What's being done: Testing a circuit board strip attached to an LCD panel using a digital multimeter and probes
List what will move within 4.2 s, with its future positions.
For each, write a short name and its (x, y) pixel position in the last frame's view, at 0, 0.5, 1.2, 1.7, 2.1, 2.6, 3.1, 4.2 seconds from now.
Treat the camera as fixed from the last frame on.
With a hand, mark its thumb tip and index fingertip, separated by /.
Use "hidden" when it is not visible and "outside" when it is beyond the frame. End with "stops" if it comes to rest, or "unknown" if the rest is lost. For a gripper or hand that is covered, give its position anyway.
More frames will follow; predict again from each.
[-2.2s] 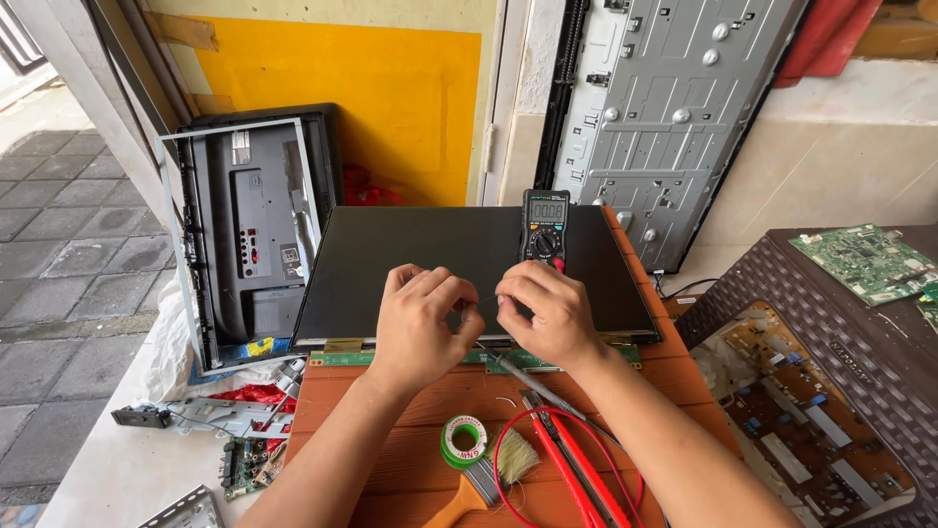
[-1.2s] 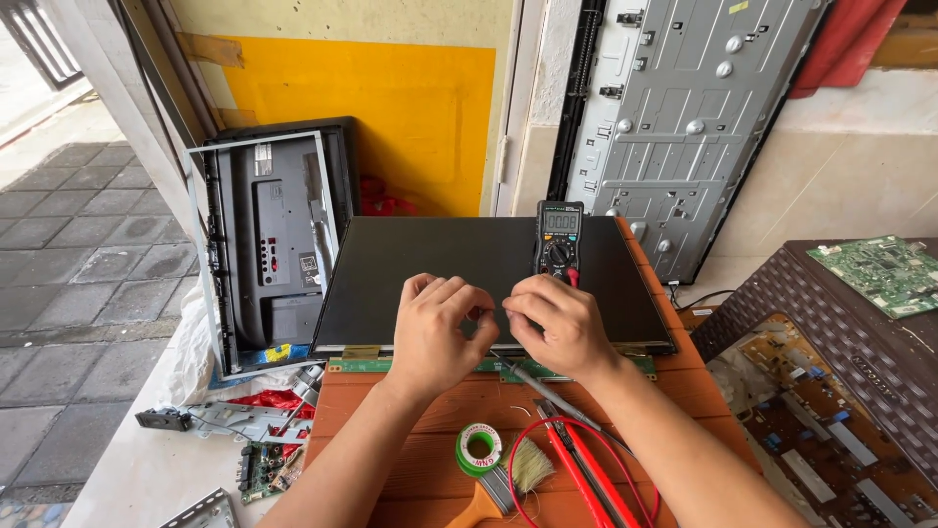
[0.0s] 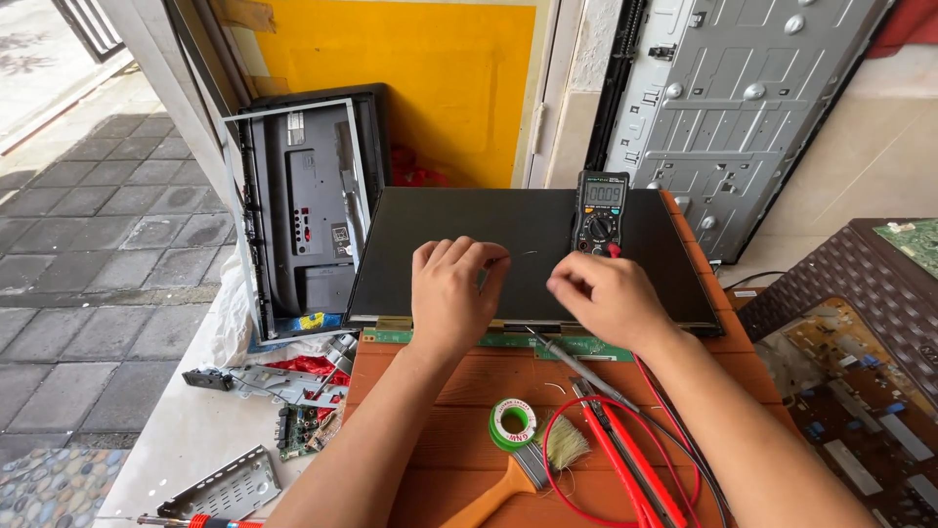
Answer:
red utility knife: (623, 452) (623, 452) (623, 452) (623, 452) (646, 426) (692, 357) (721, 344) (741, 343)
grey multimeter probe with black lead: (585, 371) (606, 348) (637, 357) (619, 365) (645, 390) stops
thin piece of wire: (520, 254) (513, 250) (518, 260) (523, 265) (526, 275) (534, 283) (569, 320) (554, 322)
left hand: (504, 260)/(503, 258) (498, 256)/(495, 257) (504, 263)/(502, 264) (507, 269)/(507, 269) (505, 279)/(509, 278) (517, 283)/(516, 285) (546, 327)/(546, 322) (534, 336)/(536, 325)
right hand: (560, 282)/(559, 281) (573, 296)/(568, 291) (640, 322)/(624, 305) (610, 392)/(623, 382) (681, 463)/(661, 407) (678, 384)/(669, 351) (716, 315)/(702, 300) (679, 321)/(671, 315)

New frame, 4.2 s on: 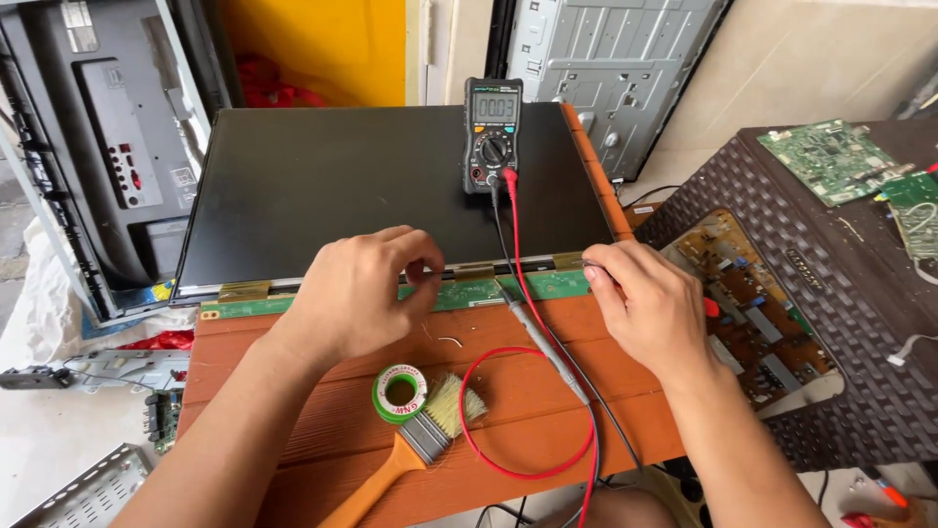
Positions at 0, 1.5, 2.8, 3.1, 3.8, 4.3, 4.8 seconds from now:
red utility knife: (655, 289) (664, 283) (672, 279) stops
left hand: (431, 291)/(433, 277) (561, 320)/(547, 281) stops

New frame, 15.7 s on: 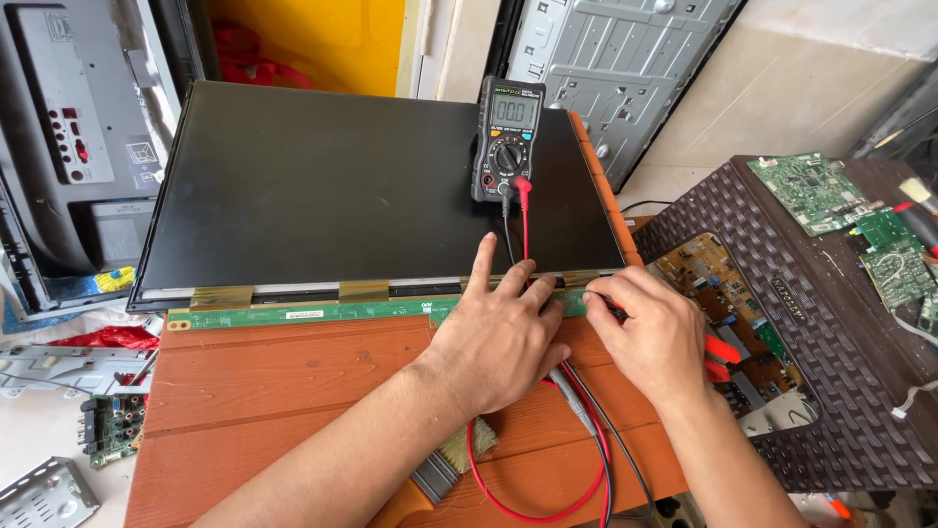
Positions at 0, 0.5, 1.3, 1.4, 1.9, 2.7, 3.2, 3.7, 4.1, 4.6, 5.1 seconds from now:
right hand: (597, 298)/(598, 292) (596, 297)/(598, 291) (607, 292)/(609, 285) (619, 287)/(620, 277) (601, 294)/(599, 293) stops

